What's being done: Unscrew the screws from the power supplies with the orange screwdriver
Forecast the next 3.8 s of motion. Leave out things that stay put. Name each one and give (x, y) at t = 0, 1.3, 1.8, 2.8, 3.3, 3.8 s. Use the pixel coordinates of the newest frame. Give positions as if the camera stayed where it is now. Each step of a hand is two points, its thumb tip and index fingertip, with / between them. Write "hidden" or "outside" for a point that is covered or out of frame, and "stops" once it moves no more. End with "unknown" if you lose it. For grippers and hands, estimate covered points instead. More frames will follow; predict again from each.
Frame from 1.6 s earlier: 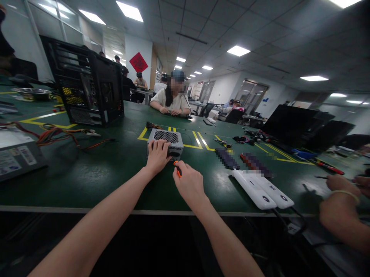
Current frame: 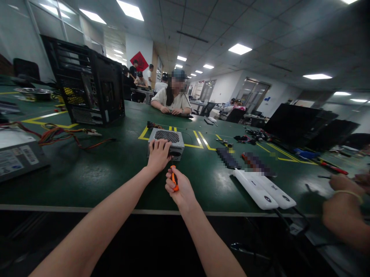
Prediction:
orange and black screwdriver: (173, 176) (173, 176) (172, 176) (176, 174) (174, 162) (176, 164)
right hand: (171, 167)/(172, 171) (174, 169)/(169, 167) (173, 169)/(169, 168) (171, 172)/(177, 165) (172, 172)/(168, 171) (177, 172)/(172, 167)

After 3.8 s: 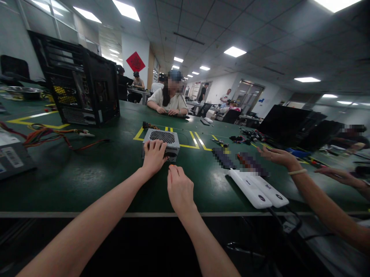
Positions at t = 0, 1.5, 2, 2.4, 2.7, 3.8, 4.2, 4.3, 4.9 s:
right hand: (171, 172)/(166, 168) (166, 175)/(168, 171) (170, 171)/(172, 168) (170, 169)/(169, 165) (169, 173)/(169, 168) (170, 174)/(171, 169) (172, 170)/(173, 169) (171, 170)/(174, 169) (169, 173)/(168, 168)

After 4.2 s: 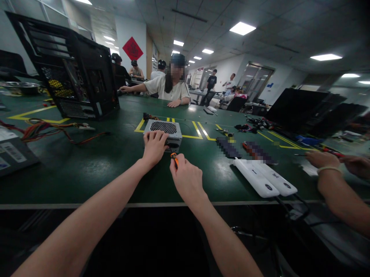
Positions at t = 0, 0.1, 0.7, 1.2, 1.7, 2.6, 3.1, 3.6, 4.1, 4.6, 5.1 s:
left hand: (167, 145)/(169, 136) (167, 145)/(169, 136) (166, 145)/(169, 136) (168, 150)/(170, 152) (171, 148)/(172, 150) (169, 149)/(172, 148) (168, 151)/(170, 149) (167, 146)/(172, 134) (168, 146)/(172, 135) (167, 145)/(171, 136) (167, 145)/(170, 144)
right hand: (174, 162)/(176, 161) (173, 162)/(176, 160) (171, 164)/(170, 159) (177, 165)/(175, 161) (171, 170)/(173, 163) (174, 170)/(173, 160) (172, 168)/(173, 160) (170, 168)/(167, 162) (171, 169)/(169, 161) stops

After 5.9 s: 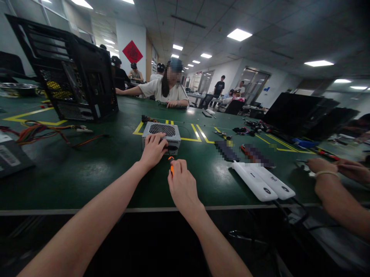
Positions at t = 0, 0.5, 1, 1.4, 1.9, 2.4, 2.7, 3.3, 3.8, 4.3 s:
orange and black screwdriver: (172, 165) (175, 165) (175, 166) (172, 167) (174, 167) (173, 168) (170, 171) stops
left hand: (166, 149)/(167, 146) (165, 149)/(167, 146) (161, 147)/(164, 143) (167, 149)/(169, 153) (168, 149)/(168, 153) (162, 143)/(169, 138) (161, 143)/(169, 138) (161, 144)/(169, 138) (167, 150)/(169, 155) (166, 153)/(170, 152)
right hand: (172, 172)/(171, 163) (173, 166)/(176, 166) (174, 170)/(176, 165) (174, 172)/(170, 167) (173, 169)/(173, 166) (171, 169)/(172, 166) (163, 171)/(165, 166) (162, 172)/(164, 165) (172, 177)/(167, 169) (170, 172)/(169, 167)

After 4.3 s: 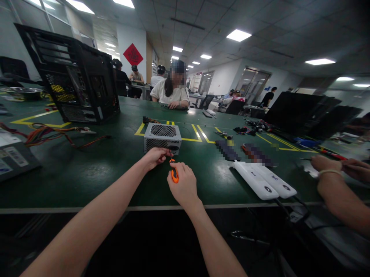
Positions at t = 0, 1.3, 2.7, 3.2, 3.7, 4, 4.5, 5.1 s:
left hand: (167, 153)/(171, 152) (167, 152)/(172, 139) (167, 151)/(172, 139) (167, 151)/(172, 140) (167, 151)/(172, 140) (167, 152)/(172, 140) (165, 151)/(172, 139) (164, 148)/(170, 136)

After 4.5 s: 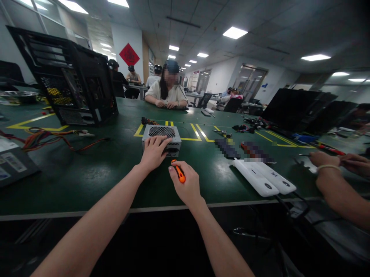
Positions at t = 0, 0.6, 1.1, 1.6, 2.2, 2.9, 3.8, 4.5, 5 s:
left hand: (165, 151)/(172, 139) (164, 147)/(170, 136) (167, 151)/(169, 155) (168, 150)/(172, 154) stops

